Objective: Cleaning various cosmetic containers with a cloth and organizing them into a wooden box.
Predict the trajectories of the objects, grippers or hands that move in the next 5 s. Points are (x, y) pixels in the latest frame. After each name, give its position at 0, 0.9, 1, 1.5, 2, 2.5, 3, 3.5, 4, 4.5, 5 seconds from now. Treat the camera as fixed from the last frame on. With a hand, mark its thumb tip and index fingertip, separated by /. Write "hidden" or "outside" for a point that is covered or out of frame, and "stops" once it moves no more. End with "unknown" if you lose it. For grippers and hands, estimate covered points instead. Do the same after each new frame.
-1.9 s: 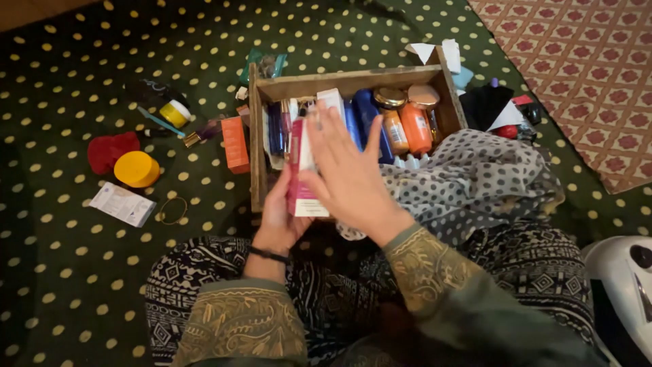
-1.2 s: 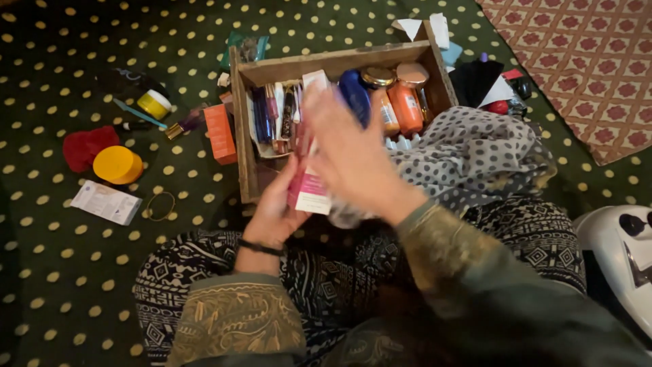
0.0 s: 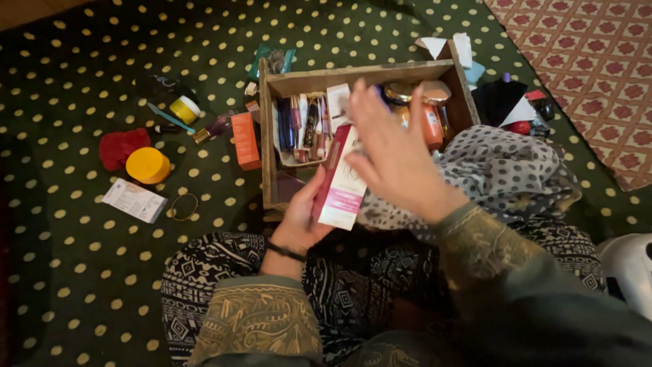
pink and white cosmetic carton: (343, 176) (288, 158) (290, 164) (314, 174) (316, 181) (318, 165) (325, 199) (328, 202) (313, 179) (340, 187) (337, 197)
grey polka-dot cloth: (487, 178) (481, 182) (485, 184) (479, 182) (473, 183) (448, 179) (468, 177) (469, 174) (464, 180) (459, 179) (468, 183)
left hand: (324, 169)/(352, 167) (285, 159)/(281, 142) (288, 162)/(284, 146) (292, 154)/(317, 144) (295, 152)/(324, 143) (300, 159)/(328, 158) (323, 156)/(338, 176) (330, 168)/(338, 186) (313, 145)/(320, 146) (334, 154)/(355, 160) (323, 150)/(353, 158)
right hand: (339, 148)/(344, 95) (339, 186)/(330, 172) (348, 172)/(347, 165) (302, 177)/(305, 130) (313, 191)/(311, 155) (312, 243)/(299, 223) (338, 210)/(334, 166) (331, 235)/(323, 177) (333, 236)/(338, 204) (348, 181)/(344, 142) (330, 225)/(331, 175)

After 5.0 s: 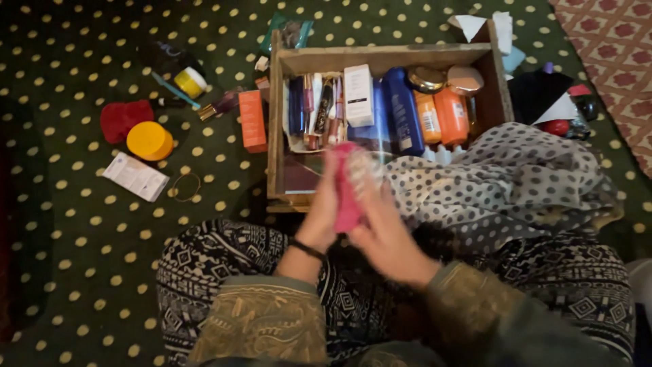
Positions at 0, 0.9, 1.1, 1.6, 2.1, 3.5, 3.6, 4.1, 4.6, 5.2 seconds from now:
pink and white cosmetic carton: (347, 187) (337, 156) (353, 175) (345, 160) (366, 149) (386, 85) stops
orange cosmetic carton: (253, 120) (253, 120) (253, 120) (253, 120) (253, 120) (253, 120) (253, 120) (255, 114) (257, 109) (244, 74)
grey polka-dot cloth: (499, 187) (500, 173) (506, 173) (512, 182) (508, 176) (509, 175) (510, 170) (495, 184) (492, 172) (514, 176)
left hand: (336, 134)/(369, 144) (352, 142)/(357, 143) (344, 135)/(349, 132) (326, 141)/(348, 147) (343, 133)/(360, 136) (395, 191)/(394, 186) (394, 184)/(389, 184) (252, 119)/(244, 127) (263, 114)/(235, 123) (220, 67)/(251, 72)
right hand: (337, 218)/(343, 162) (325, 236)/(326, 210) (344, 200)/(344, 173) (334, 236)/(340, 237) (349, 193)/(383, 142) (379, 122)/(401, 86) (385, 121)/(401, 101) (370, 297)/(377, 305) (363, 259)/(366, 267) (426, 172)/(413, 174)

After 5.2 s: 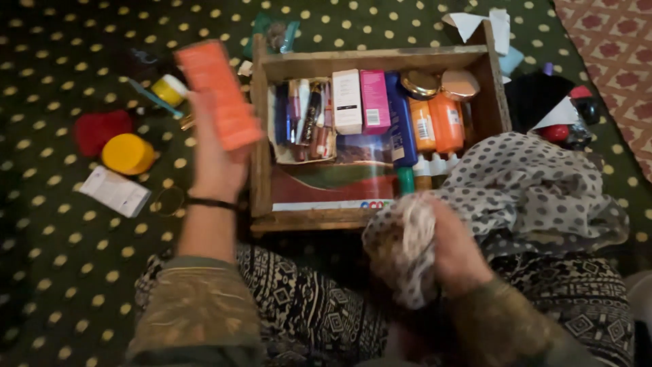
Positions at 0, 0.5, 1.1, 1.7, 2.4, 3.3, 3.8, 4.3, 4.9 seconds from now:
orange cosmetic carton: (218, 96) (344, 194) (357, 216) (374, 218) (358, 198) (362, 210) (352, 188) (348, 182) (370, 219)
grey polka-dot cloth: (504, 199) (503, 212) (509, 205) (514, 203) (509, 203) (510, 206) (510, 207) (499, 206) (519, 200)
left hand: (192, 90)/(228, 92) (348, 188)/(366, 183) (356, 193)/(368, 178) (373, 199)/(373, 184) (355, 185)/(356, 170) (359, 195)/(363, 176) (347, 183)/(353, 167) (342, 191)/(344, 174) (375, 191)/(377, 173)
right hand: (413, 193)/(401, 194) (316, 259)/(312, 212) (367, 198)/(384, 159) (392, 173)/(425, 138) (349, 191)/(374, 153) (369, 190)/(406, 143) (341, 224)/(369, 167) (323, 257)/(345, 199) (384, 187)/(417, 146)

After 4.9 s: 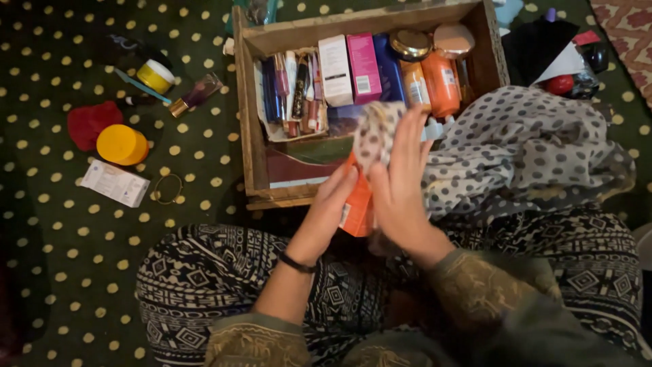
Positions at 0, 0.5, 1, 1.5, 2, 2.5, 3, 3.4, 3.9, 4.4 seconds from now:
orange cosmetic carton: (362, 191) (342, 152) (359, 167) (358, 193) (369, 201) (368, 203) (356, 182) (357, 178) (378, 177) (108, 121)
grey polka-dot cloth: (514, 158) (510, 158) (503, 163) (516, 162) (527, 156) (525, 157) (514, 158) (511, 156) (509, 150) (498, 148)
left hand: (364, 161)/(367, 143) (329, 148)/(345, 142) (345, 160)/(357, 155) (348, 169)/(362, 164) (381, 169)/(387, 158) (385, 170)/(383, 158) (359, 168)/(363, 146) (361, 156)/(366, 142) (373, 157)/(378, 143) (102, 146)/(136, 106)
right hand: (375, 157)/(406, 111) (338, 195)/(360, 140) (314, 231)/(323, 175) (337, 196)/(355, 143) (384, 155)/(411, 97) (381, 168)/(419, 105) (335, 198)/(362, 138) (412, 142)/(433, 100) (413, 133)/(408, 119) (356, 151)/(343, 149)

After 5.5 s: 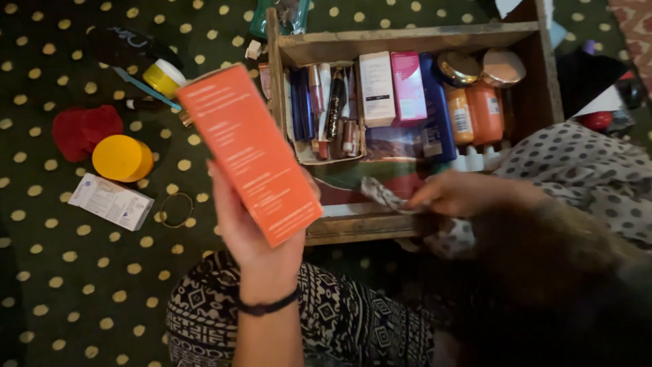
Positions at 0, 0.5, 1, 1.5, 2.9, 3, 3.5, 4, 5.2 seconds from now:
orange cosmetic carton: (251, 153) (344, 191) (350, 183) (356, 207) (324, 172) (321, 169) (348, 201) (379, 204) (355, 194)
grey polka-dot cloth: (565, 183) (593, 227) (586, 250) (590, 266) (581, 260) (586, 260) (586, 246) (550, 225) (530, 202)
left hand: (216, 166)/(255, 128) (360, 177)/(351, 156) (331, 170)/(337, 150) (343, 191)/(366, 159) (339, 201)/(324, 159) (315, 190)/(294, 157) (324, 216)/(279, 162) (364, 230)/(331, 182) (323, 208)/(294, 157)
right hand: (427, 209)/(407, 214) (376, 213)/(360, 175) (333, 266)/(338, 203) (364, 197)/(366, 123) (351, 183)/(353, 105) (331, 265)/(322, 199) (402, 217)/(410, 177) (390, 224)/(397, 197) (416, 200)/(415, 181)

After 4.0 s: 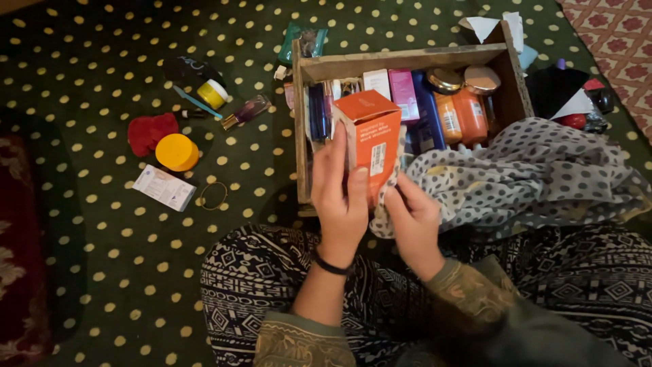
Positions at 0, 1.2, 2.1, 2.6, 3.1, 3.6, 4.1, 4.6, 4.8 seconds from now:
orange cosmetic carton: (369, 146) (355, 151) (363, 144) (368, 148) (369, 147) (371, 148) (371, 149) (379, 149) (377, 149)
left hand: (360, 166)/(336, 130) (330, 155)/(310, 130) (373, 165)/(311, 131) (375, 170)/(317, 131) (377, 168)/(317, 130) (385, 169)/(308, 131) (383, 169)/(305, 135) (392, 171)/(309, 134) (387, 168)/(304, 132)
right hand: (386, 190)/(391, 169) (412, 184)/(411, 171) (391, 184)/(388, 167) (400, 178)/(394, 165) (394, 207)/(387, 204) (411, 185)/(395, 168) (406, 183)/(393, 173) (407, 183)/(397, 155) (441, 153)/(387, 153)

